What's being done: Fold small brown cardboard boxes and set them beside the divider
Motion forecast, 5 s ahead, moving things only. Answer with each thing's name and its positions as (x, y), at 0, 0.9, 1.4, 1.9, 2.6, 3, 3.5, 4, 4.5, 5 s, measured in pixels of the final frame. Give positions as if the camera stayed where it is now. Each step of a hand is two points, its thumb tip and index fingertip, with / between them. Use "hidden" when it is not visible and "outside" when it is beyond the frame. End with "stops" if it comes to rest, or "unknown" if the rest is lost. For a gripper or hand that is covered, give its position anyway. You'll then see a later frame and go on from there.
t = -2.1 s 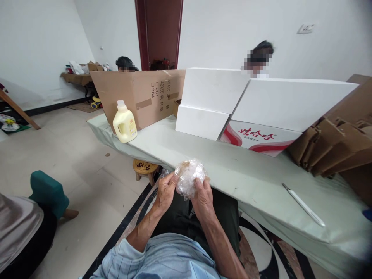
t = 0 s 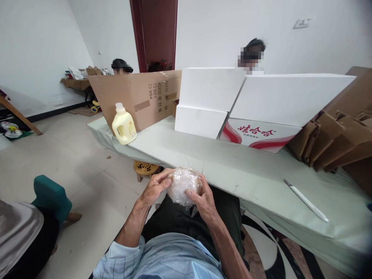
crumpled ball of clear tape: (184, 186) (181, 193) (181, 191) (183, 192) (189, 181) (192, 179) (195, 178) (196, 179) (192, 180) (191, 181)
left hand: (172, 180)/(180, 172) (175, 177)/(176, 187) (175, 175)/(181, 178) (176, 175)/(182, 173) (174, 181)/(172, 180) (181, 193)/(177, 195) (182, 188)/(179, 194) (179, 190)/(174, 186) (183, 186)/(180, 199) (180, 181)/(178, 194)
right hand: (186, 189)/(189, 174) (182, 194)/(184, 176) (182, 195)/(185, 174) (181, 192)/(184, 173) (198, 177)/(196, 172) (203, 176)/(200, 171) (201, 180)/(203, 173) (210, 176)/(201, 172) (203, 179)/(199, 174) (203, 180)/(199, 173)

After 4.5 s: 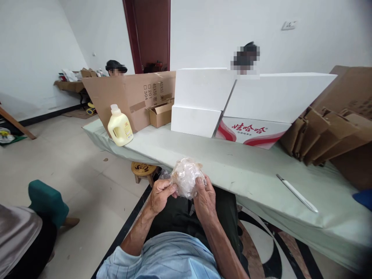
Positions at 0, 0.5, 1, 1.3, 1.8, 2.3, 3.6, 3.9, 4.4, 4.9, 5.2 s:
crumpled ball of clear tape: (187, 177) (187, 179) (189, 182) (190, 181) (191, 181) (191, 181) (184, 196) (184, 196) (185, 189) stops
left hand: (178, 184)/(176, 197) (175, 179)/(175, 192) (171, 179)/(168, 190) (169, 178)/(171, 189) (173, 179)/(173, 186) (175, 180)/(175, 189) (180, 178)/(185, 172) (178, 176)/(182, 176) (177, 174)/(176, 178) (174, 172)/(177, 178) (178, 172)/(175, 184)
right hand: (198, 176)/(194, 172) (198, 177)/(195, 171) (198, 180)/(196, 172) (201, 179)/(198, 171) (203, 179)/(199, 171) (200, 180)/(199, 173) (187, 192)/(185, 180) (187, 193)/(183, 182) (188, 186)/(191, 170) (187, 187)/(183, 178) (190, 186)/(186, 176)

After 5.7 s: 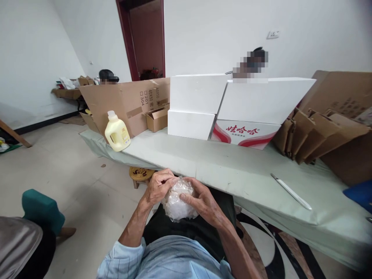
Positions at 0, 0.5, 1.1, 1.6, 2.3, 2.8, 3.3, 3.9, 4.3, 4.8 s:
crumpled ball of clear tape: (180, 199) (180, 197) (182, 181) (185, 183) (184, 183) (185, 185) (182, 184) (188, 184) stops
left hand: (178, 177)/(179, 185) (179, 176)/(177, 185) (167, 167)/(166, 181) (177, 173)/(176, 170) (181, 176)/(180, 172) (179, 178)/(178, 173) (179, 178)/(177, 172) (173, 177)/(174, 181) (175, 176)/(175, 184) (178, 169)/(175, 180)
right hand: (181, 194)/(179, 182) (183, 188)/(180, 179) (194, 185)/(192, 199) (200, 178)/(195, 179) (197, 173)/(195, 178) (199, 171)/(200, 181) (194, 178)/(191, 182) (203, 175)/(202, 187) (203, 175)/(203, 187) (201, 173)/(201, 184)

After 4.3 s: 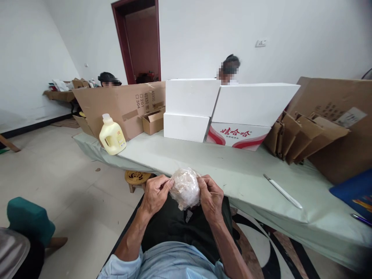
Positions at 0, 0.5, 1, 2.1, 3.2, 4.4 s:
crumpled ball of clear tape: (185, 188) (184, 187) (189, 178) (192, 179) (185, 179) (187, 176)
left hand: (172, 179)/(172, 187) (174, 172)/(171, 184) (184, 193)/(178, 199) (181, 189)/(178, 197) (178, 181)/(174, 182) (180, 177)/(177, 177)
right hand: (199, 177)/(199, 190) (197, 175)/(197, 187) (206, 171)/(205, 184) (208, 173)/(206, 184) (200, 176)/(197, 185) (199, 176)/(198, 188)

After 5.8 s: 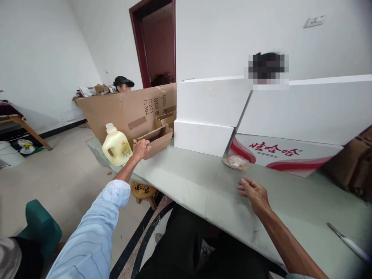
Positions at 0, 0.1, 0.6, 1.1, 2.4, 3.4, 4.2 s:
small long brown cardboard box: (155, 142) (160, 146) (207, 219) (208, 220) (209, 237) (193, 239) (196, 240)
left hand: (150, 147)/(151, 148) (152, 152)/(153, 154) (180, 201)/(178, 205) (178, 199)/(188, 175) (176, 217)/(189, 185) (180, 220)/(189, 184) (188, 205)/(195, 191)
right hand: (237, 177)/(241, 180) (233, 179)/(236, 179) (229, 216)/(233, 207) (223, 226)/(222, 234) (225, 191)/(228, 197) (200, 193)/(201, 199) (200, 197)/(204, 200)

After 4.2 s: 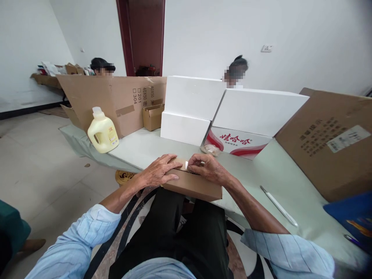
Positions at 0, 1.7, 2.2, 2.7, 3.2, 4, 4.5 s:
crumpled ball of clear tape: (210, 150) (210, 150) (209, 149) (209, 149) (211, 147) (210, 147) (212, 141)
left hand: (177, 177)/(182, 166) (174, 188)/(186, 163) (175, 186)/(188, 161) (174, 186)/(187, 161) (174, 186)/(187, 161) (170, 189)/(185, 159) (176, 164)/(183, 158)
right hand: (187, 167)/(190, 169) (224, 141)/(223, 143) (214, 150)/(212, 151) (209, 155)/(209, 155) (211, 156)/(210, 155) (206, 147)/(208, 148) (228, 173)/(227, 176)

